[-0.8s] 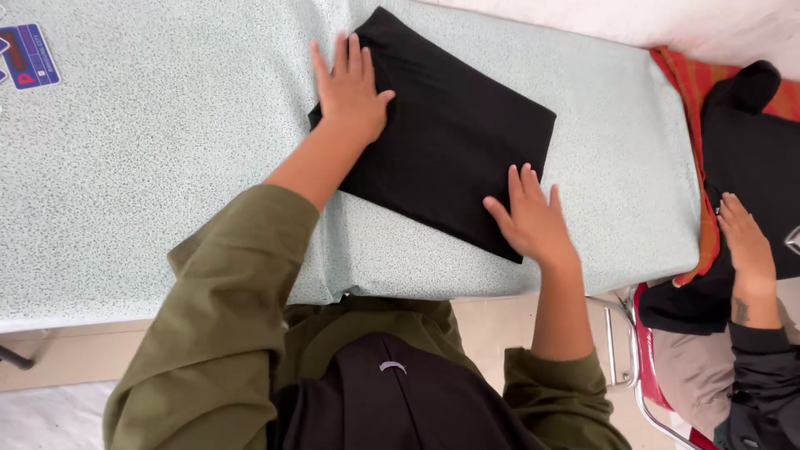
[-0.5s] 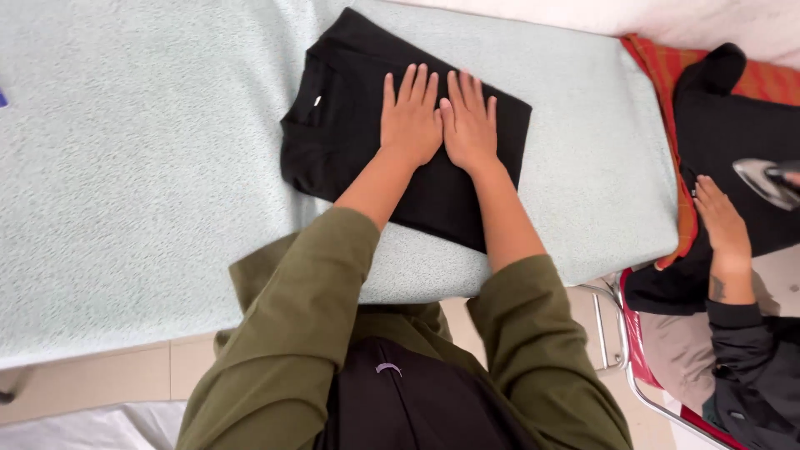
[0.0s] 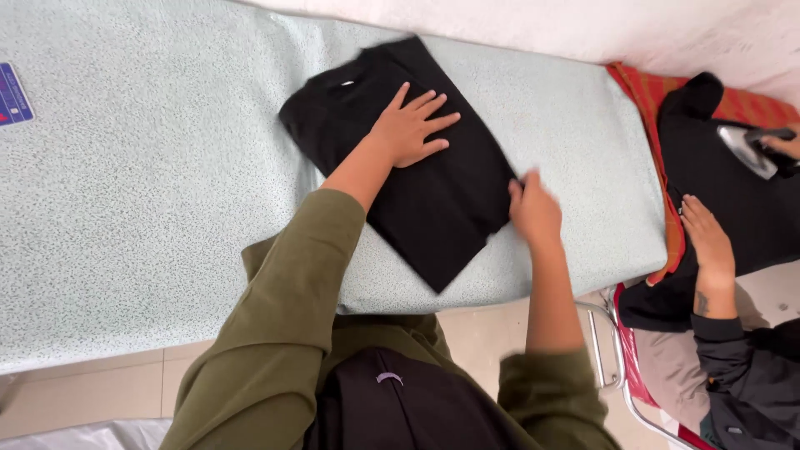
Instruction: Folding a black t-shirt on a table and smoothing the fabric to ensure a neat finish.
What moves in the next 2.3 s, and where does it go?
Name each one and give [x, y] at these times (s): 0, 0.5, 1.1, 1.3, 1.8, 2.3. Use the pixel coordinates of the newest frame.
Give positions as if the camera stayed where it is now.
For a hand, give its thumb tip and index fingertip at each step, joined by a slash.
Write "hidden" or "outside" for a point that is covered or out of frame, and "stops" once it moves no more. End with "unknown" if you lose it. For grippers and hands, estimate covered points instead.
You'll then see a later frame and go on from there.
folded black t-shirt: [402, 160] [418, 169] [414, 169] [414, 165] [422, 165] [413, 156]
left hand: [448, 145]/[459, 115] [442, 223]/[453, 188] [392, 180]/[390, 139] [393, 176]/[392, 137] [398, 182]/[393, 138] [402, 186]/[390, 136]
right hand: [511, 186]/[518, 192] [460, 177]/[468, 139] [383, 38]/[392, 45] [382, 45]/[400, 53] [380, 43]/[394, 52] [345, 50]/[358, 23]

